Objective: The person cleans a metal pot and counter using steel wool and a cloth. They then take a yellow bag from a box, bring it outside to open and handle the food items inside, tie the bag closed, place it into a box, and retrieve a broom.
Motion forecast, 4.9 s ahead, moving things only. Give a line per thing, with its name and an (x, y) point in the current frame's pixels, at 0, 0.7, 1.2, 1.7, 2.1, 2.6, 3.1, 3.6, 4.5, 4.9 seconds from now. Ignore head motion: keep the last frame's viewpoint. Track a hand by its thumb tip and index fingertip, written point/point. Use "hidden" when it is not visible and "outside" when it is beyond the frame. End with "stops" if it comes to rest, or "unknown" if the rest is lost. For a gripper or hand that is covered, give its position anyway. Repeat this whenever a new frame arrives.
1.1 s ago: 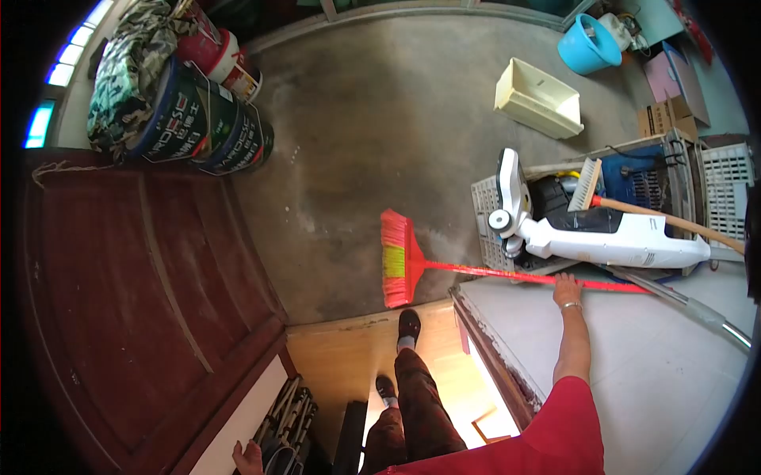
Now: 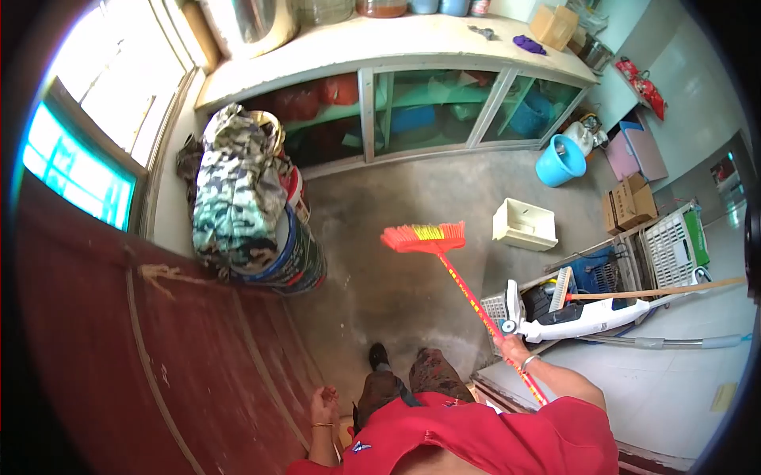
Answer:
red broom with red and yellow bristles: (461, 285) (478, 183) (499, 176) (522, 189) (549, 186) (577, 174) (573, 194) (581, 197) (594, 208) (595, 205)
left hand: (322, 389)/(324, 388) (350, 270)/(353, 269) (362, 211)/(364, 213) (383, 162)/(382, 168) (428, 147)/(431, 149) (502, 116)/(501, 120) (578, 89)/(578, 90) (551, 49)/(553, 43) (539, 48)/(532, 41) (538, 48)/(531, 42)
right hand: (493, 337)/(500, 350) (509, 265)/(509, 278) (505, 242)/(502, 255) (506, 236)/(498, 248) (532, 228)/(525, 235) (562, 200)/(555, 205) (549, 220)/(551, 224) (577, 220)/(577, 222) (605, 222)/(606, 224) (608, 220)/(609, 221)

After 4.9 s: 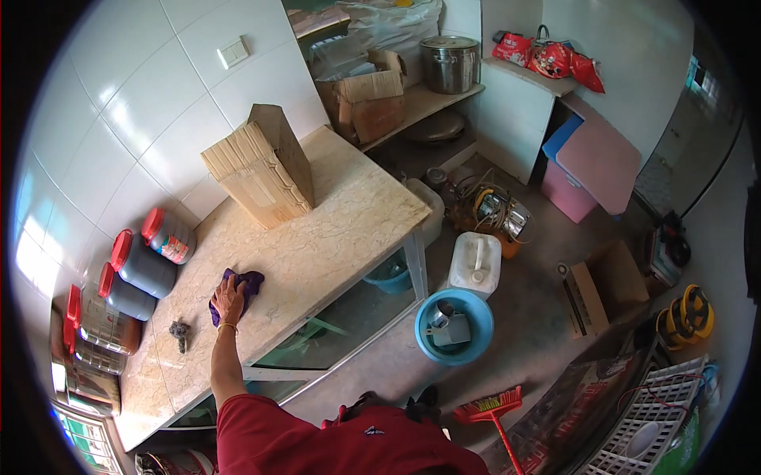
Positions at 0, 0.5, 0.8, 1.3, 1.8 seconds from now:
red broom with red and yellow bristles: (497, 423) (500, 431) (500, 431) (509, 439) (509, 434)
purple cloth: (235, 293) (235, 294) (235, 294) (239, 291) (252, 292)
left hand: (244, 285)/(233, 276) (244, 284)/(233, 276) (244, 283)/(232, 275) (239, 281)/(229, 272) (295, 267)/(280, 247)
right hand: (519, 442)/(523, 441) outside outside/(525, 474) (509, 461)/(514, 454) (496, 440)/(496, 443)

